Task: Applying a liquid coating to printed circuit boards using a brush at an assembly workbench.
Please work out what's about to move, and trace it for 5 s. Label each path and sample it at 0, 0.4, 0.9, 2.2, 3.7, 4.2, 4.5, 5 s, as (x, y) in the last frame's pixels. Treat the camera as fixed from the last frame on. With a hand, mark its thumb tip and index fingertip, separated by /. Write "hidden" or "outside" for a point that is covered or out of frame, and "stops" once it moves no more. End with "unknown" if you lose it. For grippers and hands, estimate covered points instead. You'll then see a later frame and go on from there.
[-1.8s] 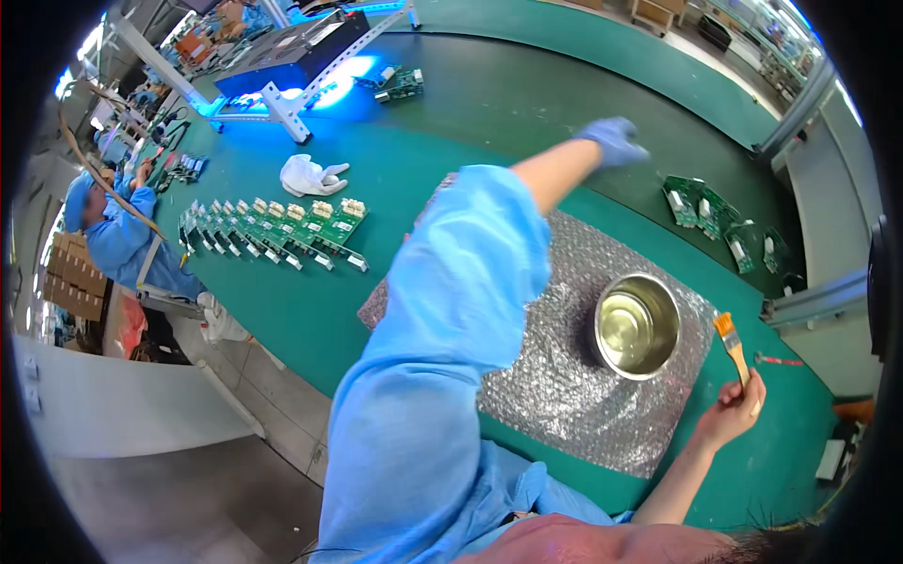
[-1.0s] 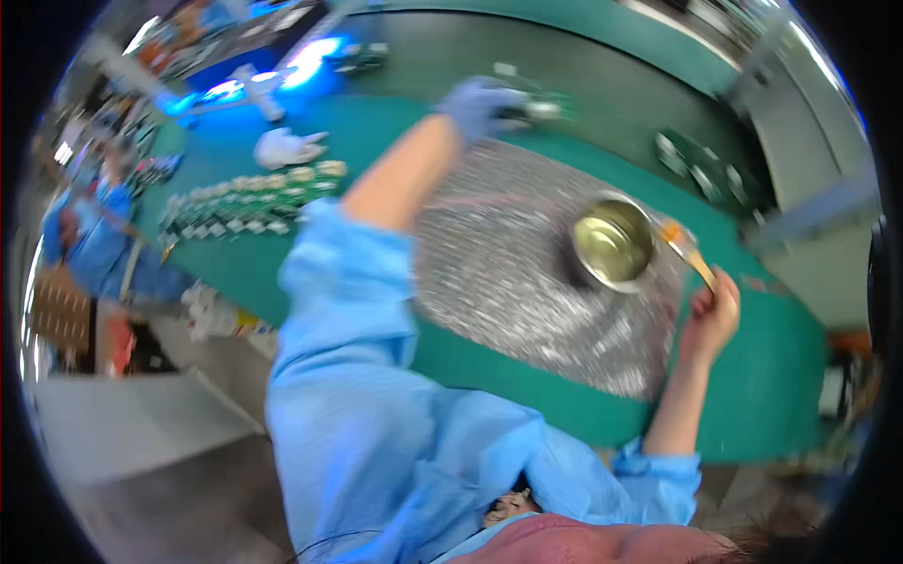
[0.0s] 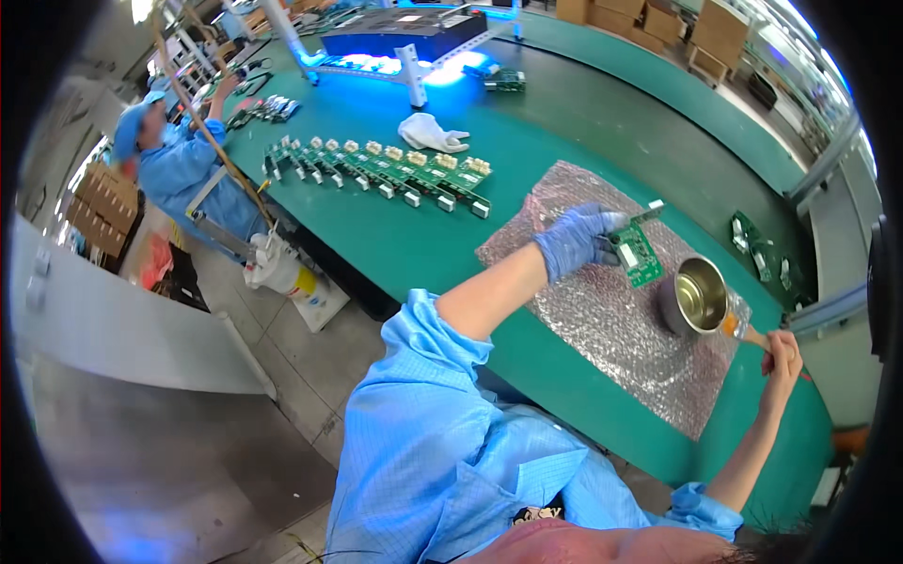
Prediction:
wooden-handled brush with orange bristles: (748, 334) (744, 322) (673, 275) (685, 299) (753, 320) (758, 333) stops
green L-shaped circuit board: (636, 251) (634, 256) (628, 285) (631, 278) (585, 156) (496, 78) stops
green L-shaped circuit board: (742, 233) (742, 233) (742, 233) (742, 233) (742, 233) (742, 233) (746, 223) (695, 174)
left hand: (619, 214)/(620, 219) (615, 219)/(623, 223) (626, 238)/(631, 240) (629, 247)/(630, 242) (577, 129)/(565, 130) (637, 135)/(633, 131) (724, 207)/(720, 186) (659, 141)/(655, 139)
right hand: (778, 336)/(771, 338) (773, 328)/(765, 328) (692, 294)/(689, 281) (704, 306)/(697, 302) (776, 346)/(771, 338) (778, 361)/(774, 354) (770, 358)/(765, 355) (767, 343)/(762, 339)

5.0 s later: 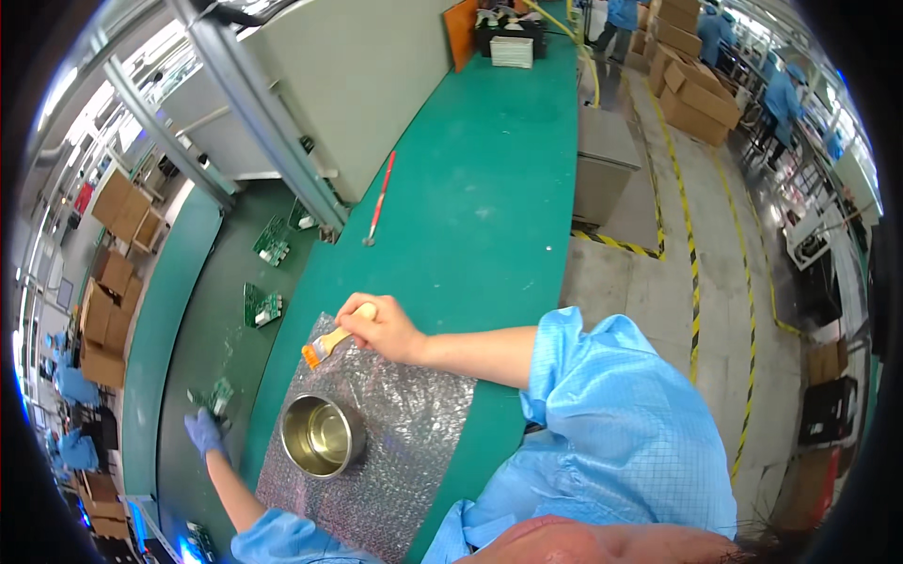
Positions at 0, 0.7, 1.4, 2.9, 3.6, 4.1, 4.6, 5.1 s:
wooden-handled brush with orange bristles: (334, 337) (328, 398) (325, 404) (353, 494) (333, 487) (325, 474) (327, 489) (305, 390)
green L-shaped circuit board: (214, 399) (300, 527) (304, 514) (325, 517) (328, 511) (316, 502) (301, 501) (254, 485)
left hand: (201, 409)/(201, 409) (284, 534)/(273, 512) (288, 532)/(287, 512) (300, 523)/(295, 510) (302, 520)/(298, 511) (299, 522)/(294, 515) (291, 528)/(288, 522) (251, 510)/(244, 509)
right hand: (343, 318)/(340, 325) (327, 370)/(331, 373) (314, 388)/(319, 388) (347, 479)/(347, 479) (329, 476)/(327, 474) (331, 464)/(331, 464) (323, 474)/(326, 474) (324, 367)/(319, 365)

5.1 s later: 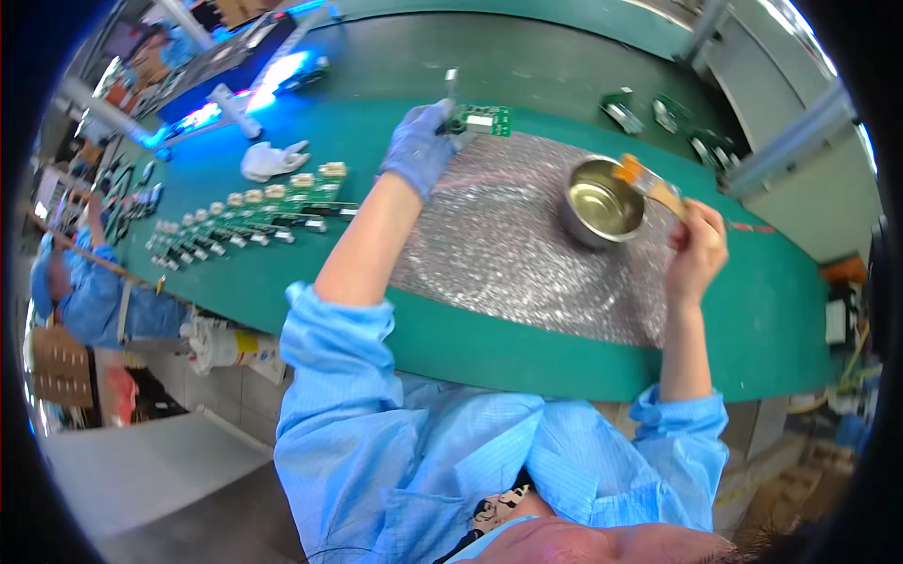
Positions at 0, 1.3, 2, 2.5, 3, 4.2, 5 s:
wooden-handled brush with orange bristles: (657, 189) (699, 209) (681, 191) (679, 188) (676, 192) (689, 187) (686, 188)
green L-shaped circuit board: (481, 121) (319, 70) stops
green L-shaped circuit board: (621, 111) (615, 109) (422, 57) (398, 152) (399, 166) (371, 160) (379, 164)
left hand: (459, 118)/(450, 109) (630, 112)/(624, 106) (443, 61)/(434, 57) (420, 134)/(409, 125) (404, 148)/(394, 137) (412, 144)/(394, 130) (416, 145)/(402, 131)
right hand: (695, 212)/(686, 205) (730, 232)/(721, 222) (714, 208)/(705, 202) (712, 204)/(704, 198) (707, 206)/(700, 202) (705, 211)/(703, 208) (704, 211)/(701, 211)

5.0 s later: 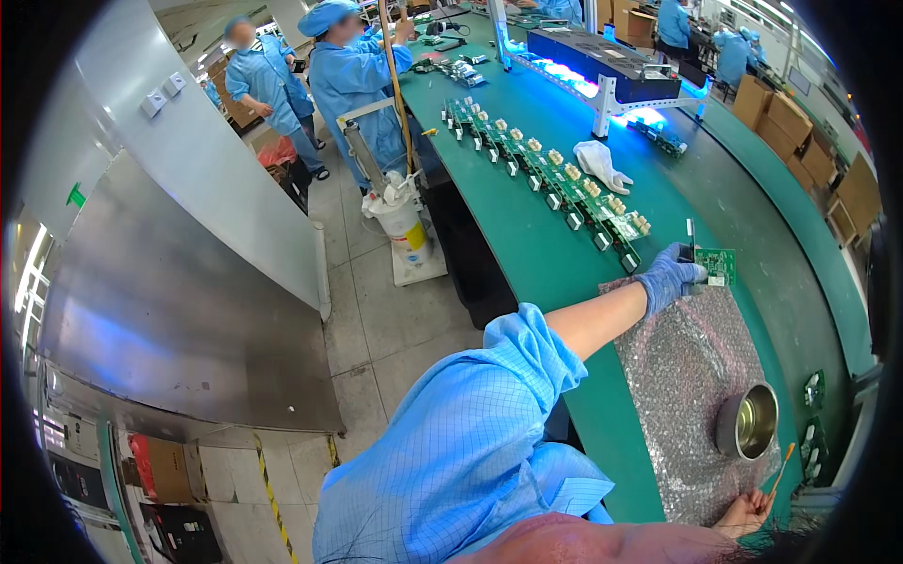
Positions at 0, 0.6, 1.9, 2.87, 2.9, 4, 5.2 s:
wooden-handled brush with orange bristles: (780, 471) (781, 476) (788, 465) (785, 466) (785, 466) (787, 471) (775, 449)
green L-shaped circuit board: (713, 265) (708, 270) (714, 266) (719, 282) (718, 284) (712, 295) (707, 299)
left hand: (701, 270)/(699, 251) (699, 272)/(696, 252) (703, 265)/(700, 251) (702, 261)/(702, 252) (702, 261)/(703, 253) (701, 264)/(703, 261) (701, 263)/(707, 268)
right hand: (773, 497)/(771, 496) (773, 502)/(776, 494) (775, 501)/(768, 507) (776, 501)/(769, 507) (776, 501)/(769, 506) (784, 500)/(790, 487) (788, 455)/(783, 452)

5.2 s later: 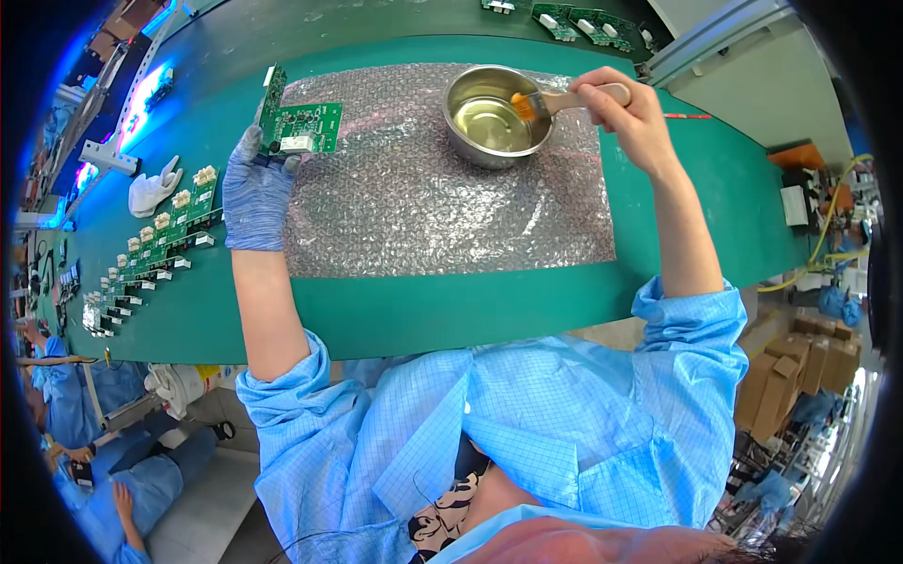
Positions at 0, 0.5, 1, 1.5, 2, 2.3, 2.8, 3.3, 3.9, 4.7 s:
wooden-handled brush with orange bristles: (562, 102) (533, 78) (421, 105) (461, 150) (419, 147) (437, 98) (449, 113) (431, 131) (432, 125) (614, 98)
green L-shaped circuit board: (305, 127) (391, 126) (399, 156) (388, 133) (387, 134) (398, 138) (383, 106) (373, 94) (367, 94) (221, 44)
left hand: (251, 130)/(269, 114) (327, 93)/(352, 90) (342, 111)/(359, 105) (336, 106)/(346, 100) (339, 108)/(347, 101) (342, 108)/(351, 99) (330, 100)/(332, 91) (315, 96)/(316, 87) (313, 95)/(311, 88) (247, 51)/(234, 57)
right hand: (586, 90)/(576, 91) (590, 78)/(572, 74) (457, 104)/(444, 94) (489, 130)/(477, 132) (438, 133)/(432, 130) (473, 92)/(459, 95) (479, 108)/(467, 109) (458, 110)/(448, 115) (468, 108)/(459, 112) (644, 115)/(632, 107)

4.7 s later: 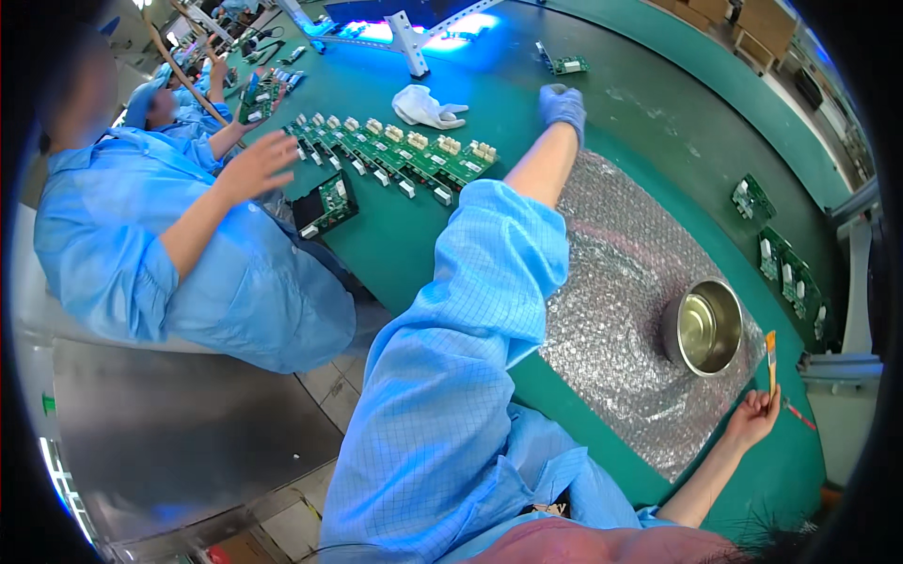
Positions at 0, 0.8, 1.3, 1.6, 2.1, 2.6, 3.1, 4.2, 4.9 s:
left hand: (579, 92)/(565, 84) (580, 174)/(579, 154) (592, 191)/(591, 169) (593, 193)/(592, 170) (591, 189)/(591, 168) (594, 193)/(594, 171) (596, 191)/(596, 170) (597, 195)/(598, 170) (592, 210)/(593, 187)

